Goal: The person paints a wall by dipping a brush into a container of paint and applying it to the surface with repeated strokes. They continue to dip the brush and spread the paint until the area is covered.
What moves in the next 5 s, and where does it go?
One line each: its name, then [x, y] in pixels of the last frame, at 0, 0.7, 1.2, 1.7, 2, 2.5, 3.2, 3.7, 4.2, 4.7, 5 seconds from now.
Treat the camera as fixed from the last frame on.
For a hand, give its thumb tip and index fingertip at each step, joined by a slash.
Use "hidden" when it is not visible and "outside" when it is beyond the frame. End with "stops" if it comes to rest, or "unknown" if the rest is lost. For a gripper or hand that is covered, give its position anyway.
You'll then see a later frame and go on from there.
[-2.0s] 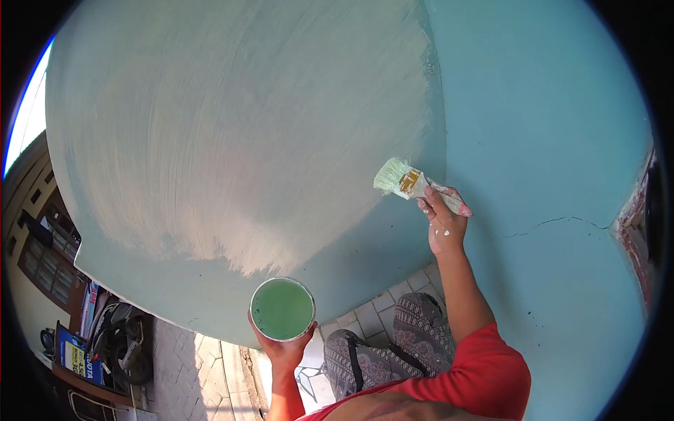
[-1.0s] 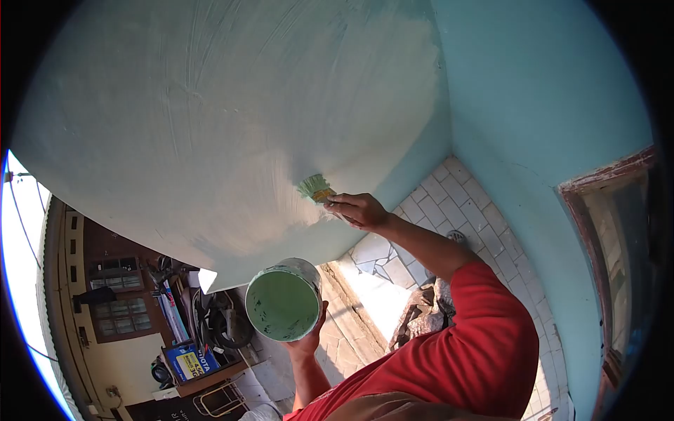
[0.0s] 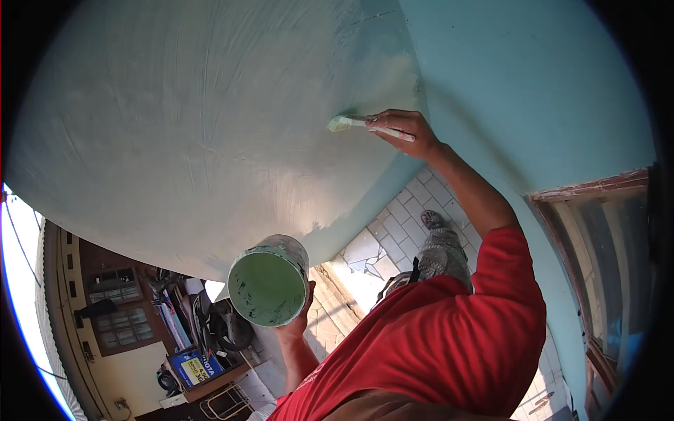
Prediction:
wide paintbrush with pale handle: [365, 123] [327, 212] [414, 87] [372, 163] [417, 126] [421, 91] [335, 180] [315, 194] [300, 183] [304, 188] [302, 202]
small can of green paint: [270, 282] [272, 303] [268, 323] [293, 289] [315, 259] [361, 194] [333, 195] [306, 216] [295, 206] [300, 208] [297, 220]
left hand: [314, 285]/[281, 270] [314, 307]/[281, 291] [305, 323]/[273, 313] [328, 303]/[274, 283] [346, 281]/[290, 248] [387, 229]/[329, 176] [363, 223]/[305, 179] [339, 242]/[292, 203] [326, 220]/[267, 192] [331, 221]/[271, 198] [329, 235]/[269, 211]
right hand: [375, 132]/[369, 124] [341, 223]/[330, 216] [408, 99]/[410, 96] [384, 163]/[389, 157] [438, 137]/[446, 126] [483, 98]/[462, 90] [373, 164]/[375, 165] [567, 57]/[437, 9] unknown

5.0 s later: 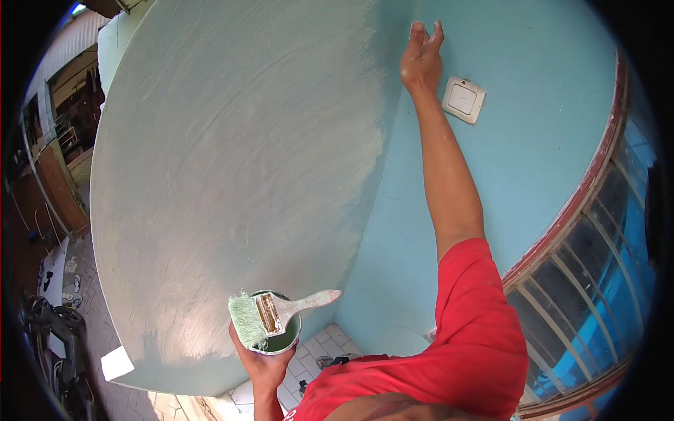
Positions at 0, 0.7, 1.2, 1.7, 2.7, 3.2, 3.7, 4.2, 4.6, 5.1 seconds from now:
right hand: [414, 25]/[439, 26] outside [417, 62]/[437, 62] [401, 90]/[420, 88] [384, 144]/[399, 138] [385, 130]/[404, 123] outside outside/[436, 4] outside/[452, 2] outside/[457, 4]

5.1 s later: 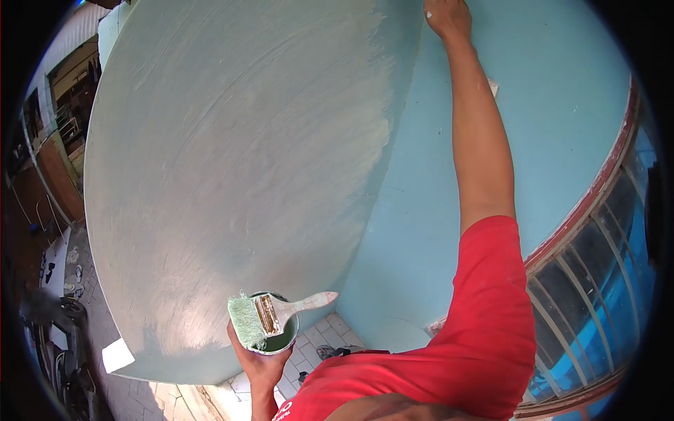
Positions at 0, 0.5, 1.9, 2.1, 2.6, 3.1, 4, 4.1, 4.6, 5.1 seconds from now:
wide paintbrush with pale handle: [277, 312] [279, 311] [273, 318] [272, 321] [268, 321] [267, 320] [280, 340] [280, 346] [272, 357] [270, 361]
small can of green paint: [268, 325] [269, 324] [265, 328] [263, 330] [260, 330] [258, 329] [269, 350] [270, 356] [263, 362] [262, 365]
left hand: [292, 341]/[238, 311] [293, 340]/[239, 308] [291, 340]/[262, 320] [287, 343]/[259, 323] [286, 342]/[260, 327] [288, 342]/[260, 325] [292, 368]/[261, 341] [291, 371]/[260, 347] [297, 378]/[273, 360] [295, 372]/[270, 361]
right hand: outside outside [386, 131]/[389, 118] [372, 212]/[374, 204] [360, 201]/[366, 191] [358, 209]/[365, 195] [308, 348]/[297, 325] [311, 353]/[298, 333] [327, 328]/[316, 296] [338, 280]/[342, 269]

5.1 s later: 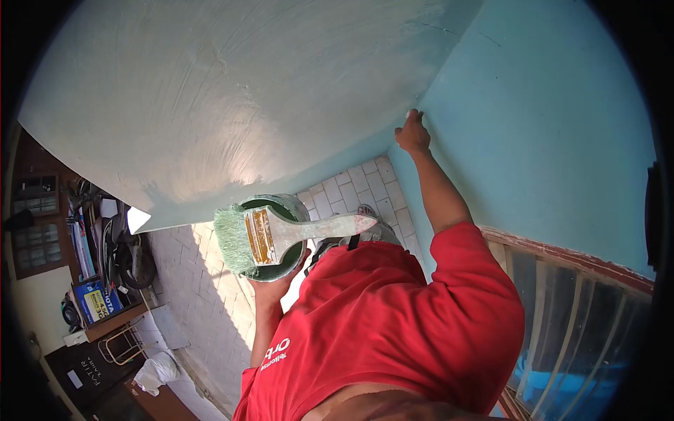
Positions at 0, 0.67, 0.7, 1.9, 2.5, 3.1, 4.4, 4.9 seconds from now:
wide paintbrush with pale handle: [278, 234] [267, 239] [257, 251] [277, 248] [280, 241] [265, 259] [318, 195] [371, 166]
small can of green paint: [268, 238] [255, 244] [252, 244] [263, 225] [262, 224] [247, 247] [274, 207] [305, 175]
left hand: [305, 254]/[280, 233] [279, 263]/[264, 241] [277, 263]/[264, 242] [282, 232]/[224, 211] [277, 232]/[226, 213] [261, 262]/[214, 236] [298, 235]/[246, 189] [326, 211]/[277, 153]
right hand: [402, 129]/[411, 117] [296, 271]/[282, 222] [292, 273]/[278, 232] [284, 259]/[280, 249] [279, 249]/[285, 237] [274, 262]/[281, 254] [362, 190]/[343, 187] [395, 179]/[398, 164]

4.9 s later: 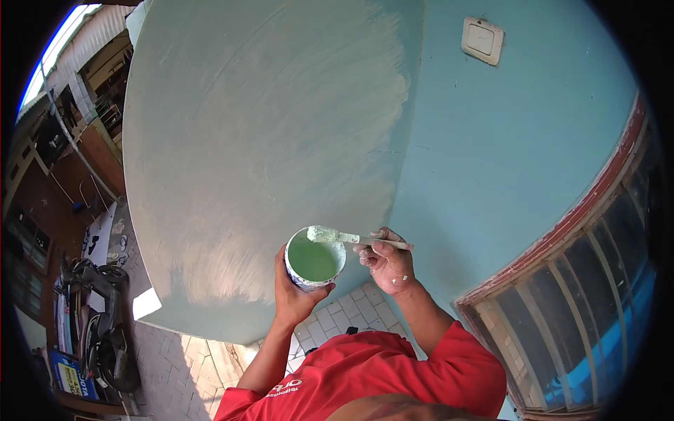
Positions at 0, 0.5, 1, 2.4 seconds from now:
wide paintbrush with pale handle: [358, 239] [363, 227] [328, 245] [418, 17]
small can of green paint: [314, 259] [322, 245] [289, 257] [316, 218]
left hand: [330, 285]/[294, 244] [338, 271]/[300, 231] [306, 284]/[271, 243] [337, 249]/[296, 204]
right hand: [374, 243]/[374, 235] [398, 217]/[378, 220] [357, 252]/[352, 241] [446, 39]/[439, 32]

